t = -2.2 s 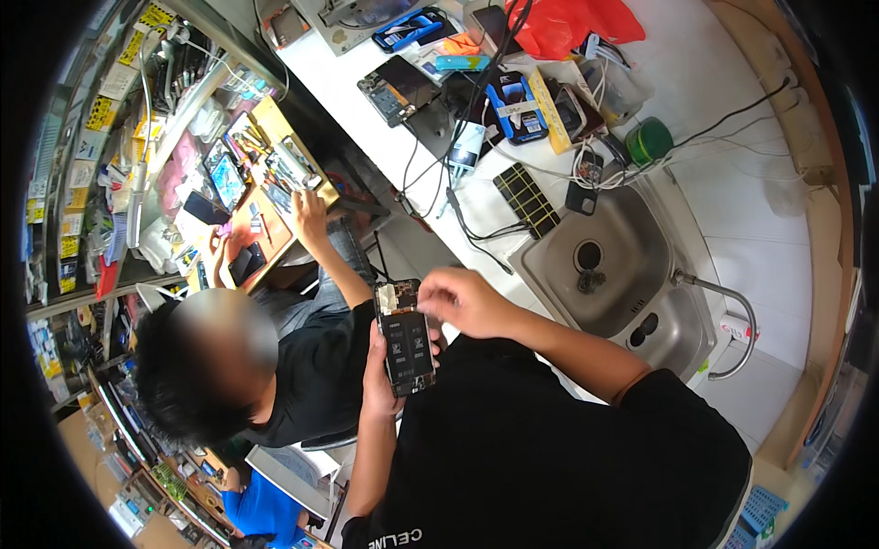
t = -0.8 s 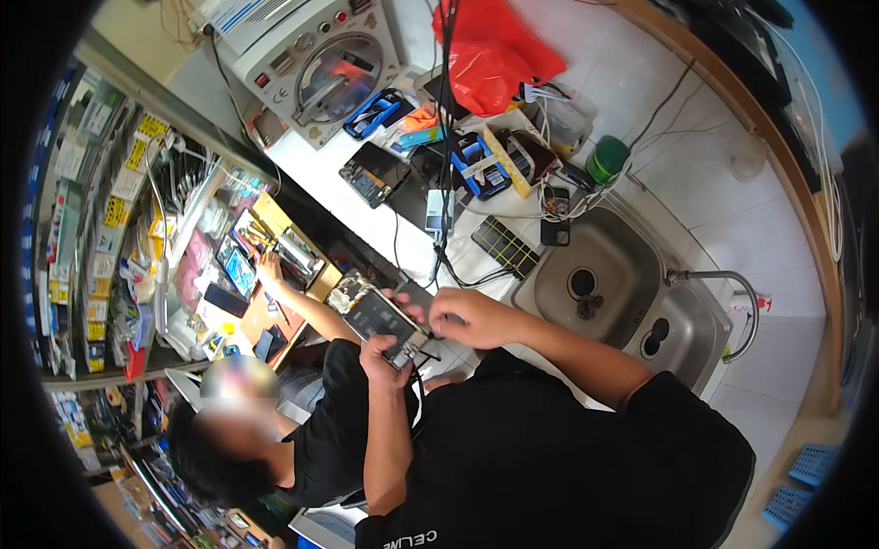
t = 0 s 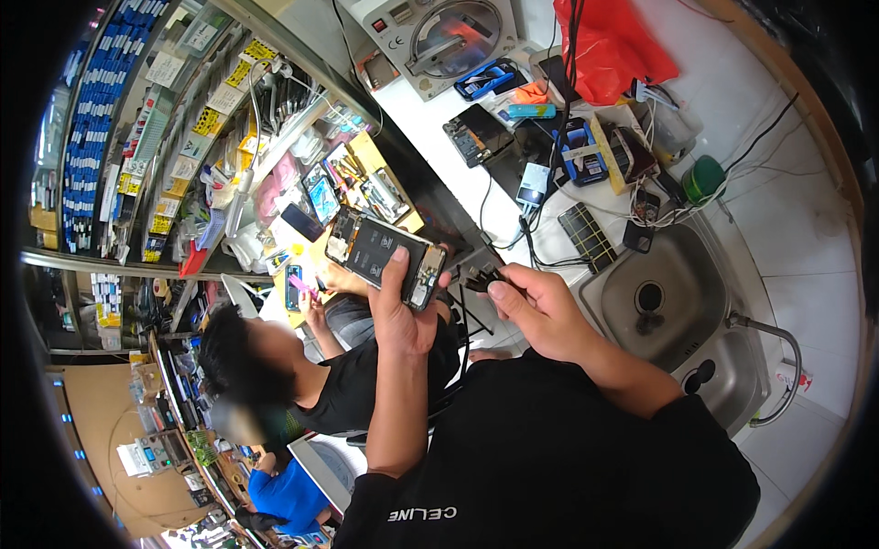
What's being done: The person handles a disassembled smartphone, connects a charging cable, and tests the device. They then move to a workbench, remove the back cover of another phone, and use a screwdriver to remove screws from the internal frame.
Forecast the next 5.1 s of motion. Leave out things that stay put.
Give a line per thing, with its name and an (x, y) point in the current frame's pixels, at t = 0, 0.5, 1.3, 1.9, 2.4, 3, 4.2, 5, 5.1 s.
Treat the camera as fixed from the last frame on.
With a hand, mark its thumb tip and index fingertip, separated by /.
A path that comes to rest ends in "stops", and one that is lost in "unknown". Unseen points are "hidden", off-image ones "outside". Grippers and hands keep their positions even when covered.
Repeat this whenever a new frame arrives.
black OPPO smartphone with open back: (386, 258) (408, 257) (413, 257) (437, 253) (479, 285) (496, 290) (591, 198) (592, 209) (590, 209)
black charging cable: (497, 272) (489, 309) (492, 320) (523, 248) (542, 241) (542, 243) (555, 292) (551, 298) (551, 298)
left hand: (396, 252)/(403, 235) (432, 260)/(425, 238) (448, 270)/(433, 249) (450, 266)/(435, 237) (494, 300)/(477, 259) (463, 284)/(488, 272) (469, 333)/(479, 327) (463, 328)/(470, 319) (463, 328)/(470, 318)
right hand: (492, 288)/(489, 302) (481, 317)/(503, 334) (484, 325)/(503, 345) (518, 278)/(497, 254) (499, 261)/(514, 271) (504, 263)/(510, 270) (645, 203)/(568, 186) (651, 214)/(561, 200) (649, 215)/(560, 201)

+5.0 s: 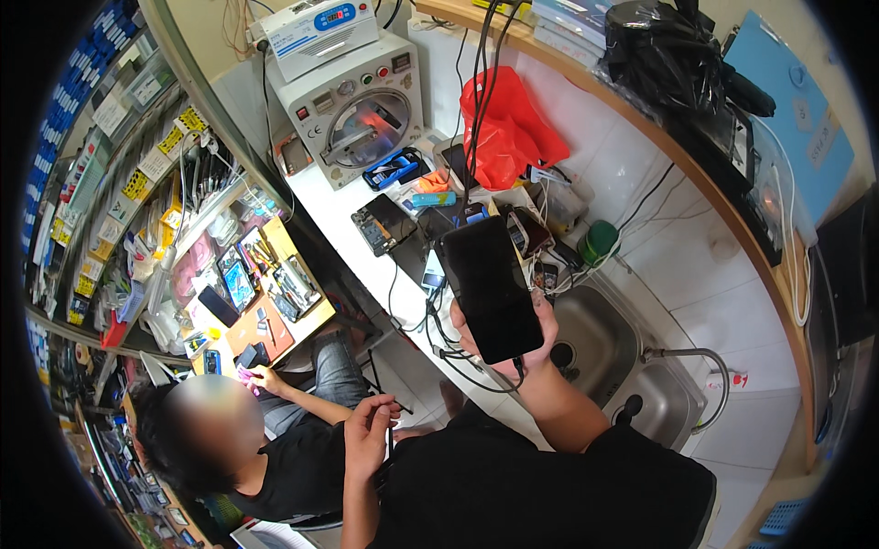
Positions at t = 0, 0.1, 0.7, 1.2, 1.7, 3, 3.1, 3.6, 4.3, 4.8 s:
black OPPO smartphone with open back: (492, 290) (490, 291) (492, 300) (490, 300) (487, 299) (488, 297) (488, 297) (479, 298) (459, 293) (459, 296)
black charging cable: (464, 371) (464, 370) (459, 370) (458, 375) (459, 375) (459, 374) (459, 374) (458, 374) (450, 383) (451, 384)
right hand: (546, 287)/(464, 286) (543, 288)/(463, 286) (550, 302)/(461, 298) (545, 301)/(459, 301) (543, 300)/(458, 297) (534, 296)/(459, 293) (534, 296)/(458, 293) (527, 299)/(454, 299) (500, 286)/(438, 282) (501, 285)/(439, 282)

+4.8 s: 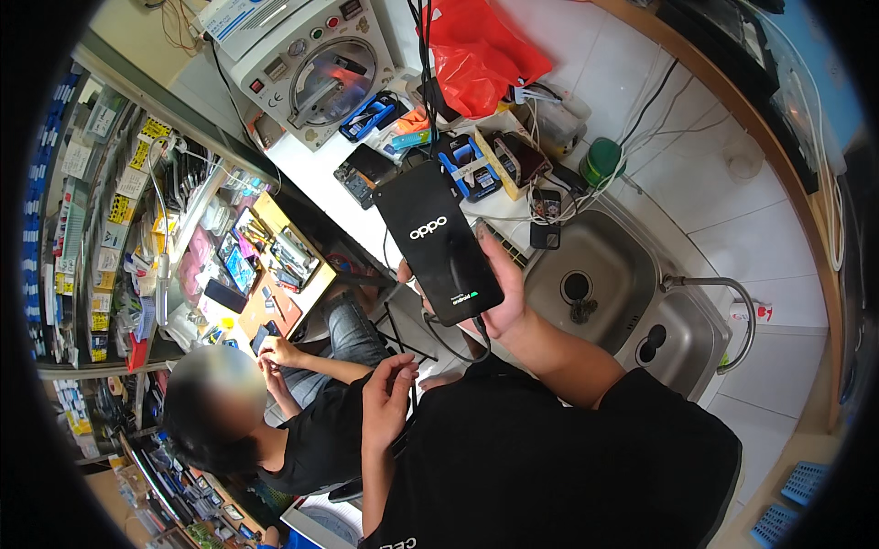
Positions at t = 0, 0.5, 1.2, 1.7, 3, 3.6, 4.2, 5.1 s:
black OPPO smartphone with open back: (438, 242) (409, 272) (401, 289) (406, 289) (418, 282) (425, 272) (434, 269) (467, 279)
black charging cable: (442, 342) (458, 376) (457, 380) (462, 379) (460, 367) (453, 365) (464, 366) (442, 290)
left hand: (405, 370)/(410, 359) (450, 324)/(414, 265) (451, 342)/(417, 292) (454, 348)/(424, 300) (434, 341)/(411, 305) (403, 339)/(397, 343) (449, 350)/(437, 338) (414, 373)/(410, 360)
right hand: (485, 223)/(414, 229) (459, 254)/(410, 263) (439, 275)/(396, 283) (449, 274)/(394, 293) (456, 266)/(404, 277) (466, 254)/(408, 274) (477, 252)/(412, 261) (467, 282)/(464, 277)

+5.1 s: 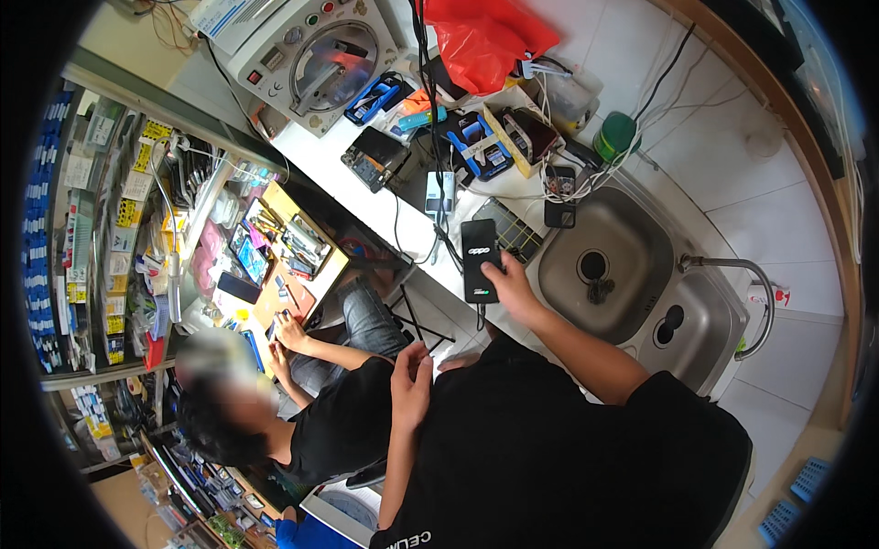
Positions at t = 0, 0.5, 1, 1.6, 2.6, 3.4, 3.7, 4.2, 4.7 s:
black OPPO smartphone with open back: (481, 261) (493, 243) stops
black charging cable: (456, 272) (470, 292) stops
left hand: (429, 359)/(424, 345) (427, 396)/(430, 390) (419, 473)/(403, 457) (430, 442)/(417, 432) (433, 431)/(419, 428) (437, 428)/(422, 425) (438, 428)/(422, 425) (439, 424)/(422, 419) (440, 422)/(423, 417)
right hand: (481, 263)/(478, 258) (498, 251)/(505, 242) (530, 307)/(534, 280) (511, 340)/(508, 336) (513, 327)/(509, 323) (518, 320)/(513, 318) (518, 321)/(513, 317) (519, 314)/(516, 313) (520, 310)/(517, 309)

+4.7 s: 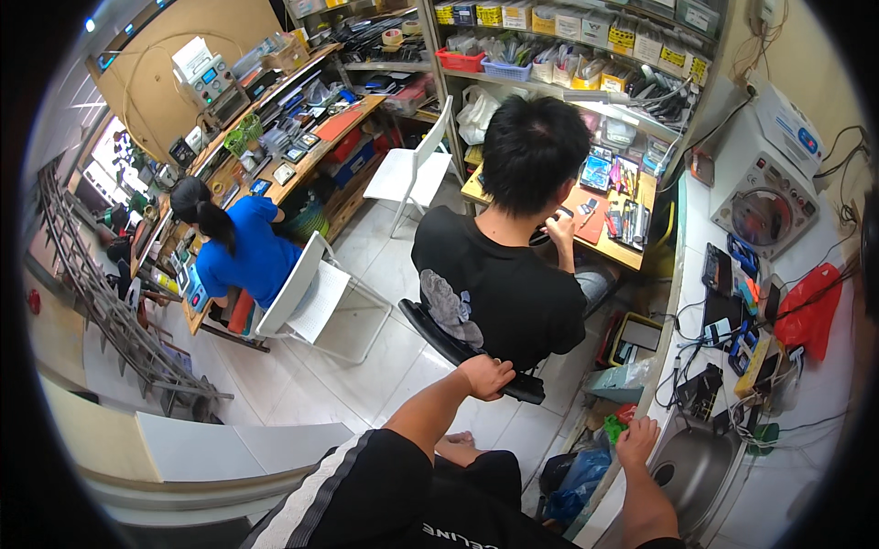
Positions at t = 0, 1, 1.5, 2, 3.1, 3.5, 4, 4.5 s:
left hand: (498, 395)/(503, 377) (499, 394)/(503, 377) (488, 394)/(493, 377) (480, 387)/(484, 374) stops

